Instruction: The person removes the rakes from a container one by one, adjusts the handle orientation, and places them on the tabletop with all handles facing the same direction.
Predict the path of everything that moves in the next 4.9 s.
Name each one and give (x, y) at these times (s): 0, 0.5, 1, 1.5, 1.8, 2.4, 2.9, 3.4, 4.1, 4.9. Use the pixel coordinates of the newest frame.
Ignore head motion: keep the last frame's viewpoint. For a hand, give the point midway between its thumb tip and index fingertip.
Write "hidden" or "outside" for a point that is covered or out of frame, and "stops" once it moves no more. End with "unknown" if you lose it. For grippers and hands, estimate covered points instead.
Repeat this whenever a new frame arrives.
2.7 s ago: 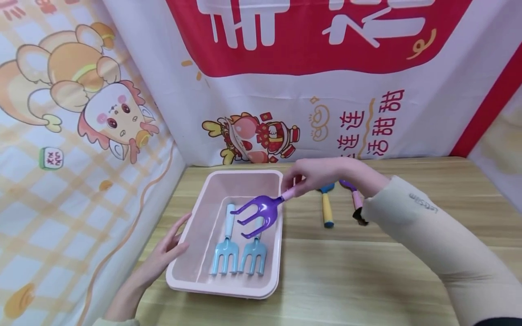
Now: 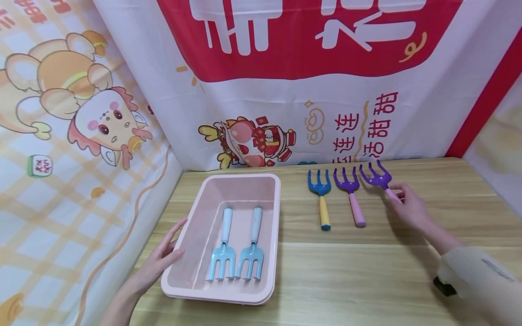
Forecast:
right hand: (384, 190) (385, 192) (380, 193) (378, 196) (378, 196) (373, 186) (342, 175) (301, 180) (254, 191) (232, 216)

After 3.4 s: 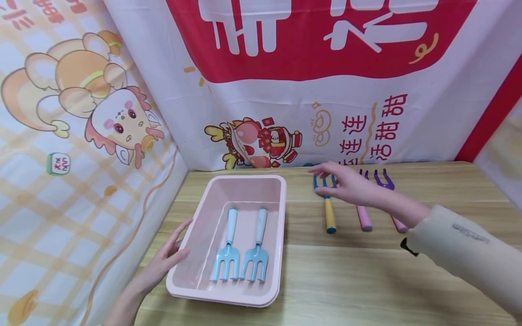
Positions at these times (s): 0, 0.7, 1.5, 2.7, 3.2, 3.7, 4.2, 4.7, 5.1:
light blue toy rake: (259, 245) (259, 245) (259, 245) (266, 248) (268, 247) (269, 246) (262, 239) (253, 226) (257, 215)
right hand: (308, 181) (260, 192) (237, 217) (263, 236) (266, 236) (267, 236) (264, 229) (256, 218) (263, 208)

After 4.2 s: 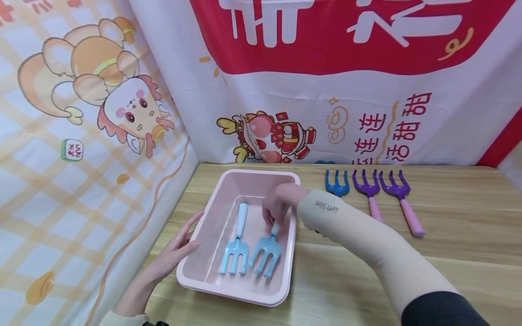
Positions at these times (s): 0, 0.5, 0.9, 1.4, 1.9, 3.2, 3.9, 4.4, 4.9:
light blue toy rake: (272, 236) (265, 224) (272, 214) (302, 201) (339, 205) (425, 196) (440, 196) (445, 198) (444, 200)
right hand: (274, 226) (268, 215) (276, 206) (304, 196) (342, 202) (423, 202) (436, 201) (441, 203) (440, 204)

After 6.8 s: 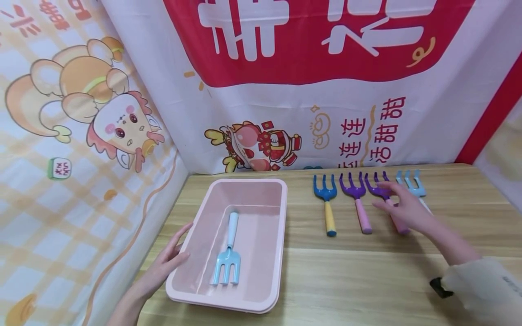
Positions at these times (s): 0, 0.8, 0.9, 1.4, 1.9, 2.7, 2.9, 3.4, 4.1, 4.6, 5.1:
light blue toy rake: (229, 249) (229, 249) (229, 249) (229, 249) (229, 249) (229, 249) (229, 249) (229, 246) (242, 248) (257, 258) (269, 263)
right hand: (370, 191) (304, 193) (297, 191) (255, 193) (231, 211) (223, 235) (225, 236) (226, 243) (242, 241) (261, 251) (269, 249)

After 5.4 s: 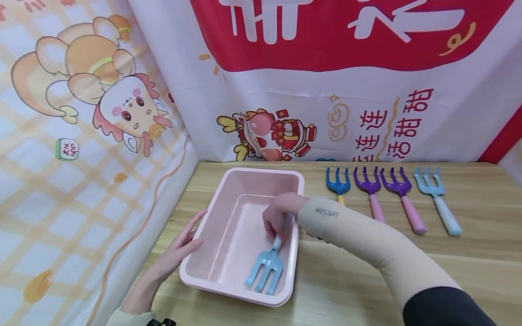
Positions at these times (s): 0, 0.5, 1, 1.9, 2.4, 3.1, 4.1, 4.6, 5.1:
light blue toy rake: (274, 250) (270, 236) (272, 220) (330, 202) (374, 205) (424, 206) (460, 194) (470, 192) (479, 196)
right hand: (278, 238) (273, 225) (279, 211) (336, 198) (379, 204) (430, 208) (460, 200) (468, 198) (478, 200)

